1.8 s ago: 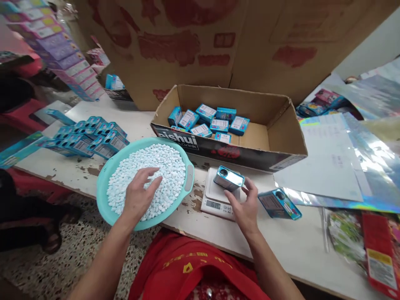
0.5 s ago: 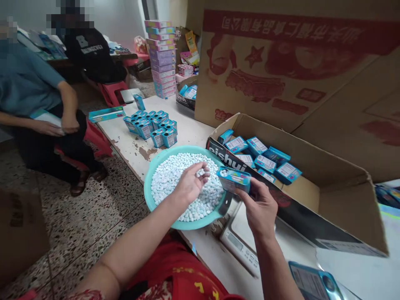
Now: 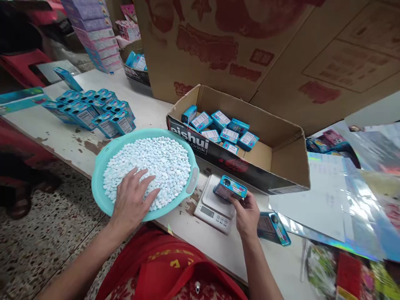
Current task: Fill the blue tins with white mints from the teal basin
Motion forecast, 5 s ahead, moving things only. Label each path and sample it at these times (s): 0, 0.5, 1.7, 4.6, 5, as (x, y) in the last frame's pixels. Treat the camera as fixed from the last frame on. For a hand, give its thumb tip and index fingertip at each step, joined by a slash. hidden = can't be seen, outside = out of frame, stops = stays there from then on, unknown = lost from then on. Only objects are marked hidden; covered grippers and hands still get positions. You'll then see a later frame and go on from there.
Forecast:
blue mint tin: (230, 189) (86, 135) stops
blue mint tin: (273, 228) (273, 228) (273, 228) (271, 227) (229, 194)
left hand: (155, 188)/(155, 176) (155, 185)/(156, 179) (157, 187)/(158, 181) (131, 171)/(132, 157) (139, 178)/(139, 170)
right hand: (231, 194)/(237, 189) (247, 213)/(252, 208) (236, 234)/(243, 229) (266, 229)/(286, 233) (230, 197)/(236, 192)

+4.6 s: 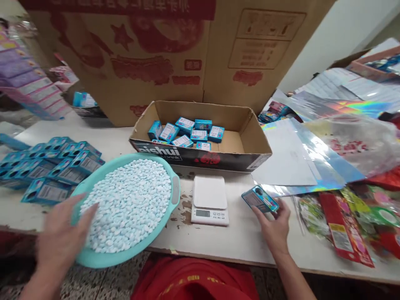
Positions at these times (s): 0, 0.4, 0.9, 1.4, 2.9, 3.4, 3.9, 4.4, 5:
blue mint tin: (261, 202) (215, 189) (212, 186) (212, 186) (145, 193) (212, 185) stops
left hand: (103, 210)/(101, 195) (116, 213)/(115, 206) (124, 213)/(125, 210) (116, 197)/(116, 196) (92, 166)/(106, 167) (150, 202)/(148, 198) (118, 183)/(122, 190) (123, 179)/(125, 182) (133, 185)/(135, 183)
right hand: (256, 205)/(273, 201) (213, 191)/(218, 184) (239, 220)/(247, 209) (242, 225)/(246, 216) (134, 204)/(136, 190) (209, 192)/(216, 181) (225, 193)/(231, 179) (242, 210)/(243, 204) (233, 205)/(234, 200)

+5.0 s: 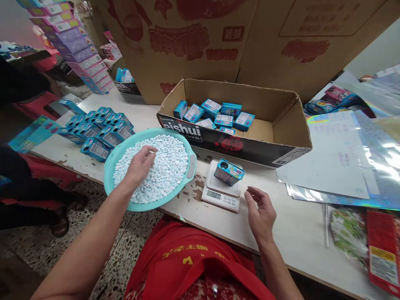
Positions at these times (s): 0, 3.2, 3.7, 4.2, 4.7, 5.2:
blue mint tin: (229, 172) hidden hidden (102, 149) stops
blue mint tin: (244, 121) (241, 121) (247, 111) (239, 141) (176, 155) (159, 157)
right hand: (247, 193)/(249, 188) (234, 120)/(243, 115) (250, 111)/(252, 100) (247, 126)/(242, 126) (164, 148)/(177, 141) (149, 163)/(155, 155)

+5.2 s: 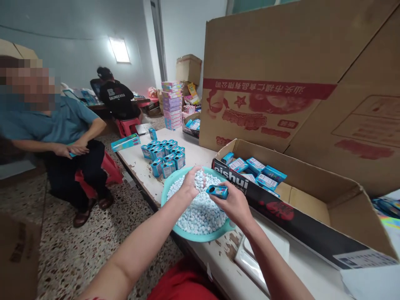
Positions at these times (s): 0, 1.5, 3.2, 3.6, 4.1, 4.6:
blue mint tin: (217, 193) (209, 181) (231, 185) (225, 189) (209, 184) (208, 185)
left hand: (204, 167)/(202, 171) (217, 157)/(208, 159) (210, 178)/(206, 179) (207, 184)/(201, 184) (207, 157)/(202, 164) (214, 158)/(206, 164)
right hand: (211, 194)/(216, 190) (205, 185)/(210, 179) (226, 181)/(232, 177) (220, 186)/(226, 181) (202, 187)/(207, 180) (203, 188)/(208, 180)

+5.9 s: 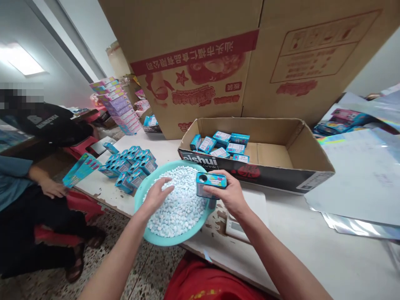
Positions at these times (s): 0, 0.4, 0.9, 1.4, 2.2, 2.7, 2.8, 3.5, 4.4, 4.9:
blue mint tin: (211, 185) (252, 194) (253, 196) (253, 196) (238, 192) (249, 198) (258, 200) (260, 203) (260, 203) (208, 179)
left hand: (174, 182)/(170, 179) (171, 206)/(169, 200) (183, 203)/(179, 202) (160, 180)/(162, 183) (229, 157)/(226, 172) (205, 157)/(204, 170) (200, 170)/(195, 171) (199, 203)/(200, 199) (201, 200)/(202, 198) (180, 172)/(192, 170)
right hand: (204, 188)/(209, 176) (245, 194)/(251, 187) (295, 229)/(300, 223) (297, 245)/(298, 240) (234, 196)/(239, 190) (245, 199)/(250, 193) (254, 201)/(259, 196) (309, 227)/(310, 222) (268, 217)/(281, 204) (208, 184)/(207, 176)

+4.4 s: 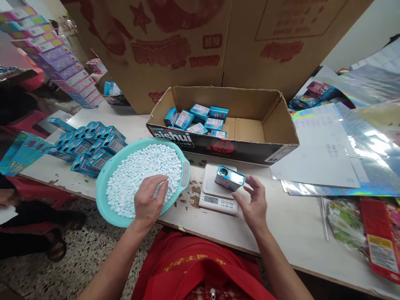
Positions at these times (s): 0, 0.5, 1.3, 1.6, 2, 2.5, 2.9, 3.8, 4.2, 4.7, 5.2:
blue mint tin: (229, 178) (176, 159) (173, 154) (183, 153) (124, 122) (123, 138) (121, 142) stops
blue mint tin: (218, 113) (218, 113) (218, 113) (218, 113) (218, 113) (212, 114) (216, 102) (249, 163) (267, 203) (218, 168) (143, 166)
left hand: (168, 182)/(170, 179) (144, 153)/(158, 150) (145, 155)/(145, 152) (156, 160)/(152, 139) (122, 124)/(115, 115) (119, 135)/(118, 136) (156, 154)/(157, 150) (148, 162)/(146, 164) (132, 156)/(131, 161) (128, 155)/(126, 160) (102, 132)/(111, 140)
right hand: (234, 191)/(247, 178) (174, 165)/(174, 155) (168, 159)/(169, 150) (174, 158)/(182, 149) (212, 116)/(218, 110) (210, 115)/(212, 112) (211, 108)/(214, 101) (256, 159)/(264, 143) (271, 213)/(274, 197) (211, 166)/(221, 153) (129, 170)/(139, 158)

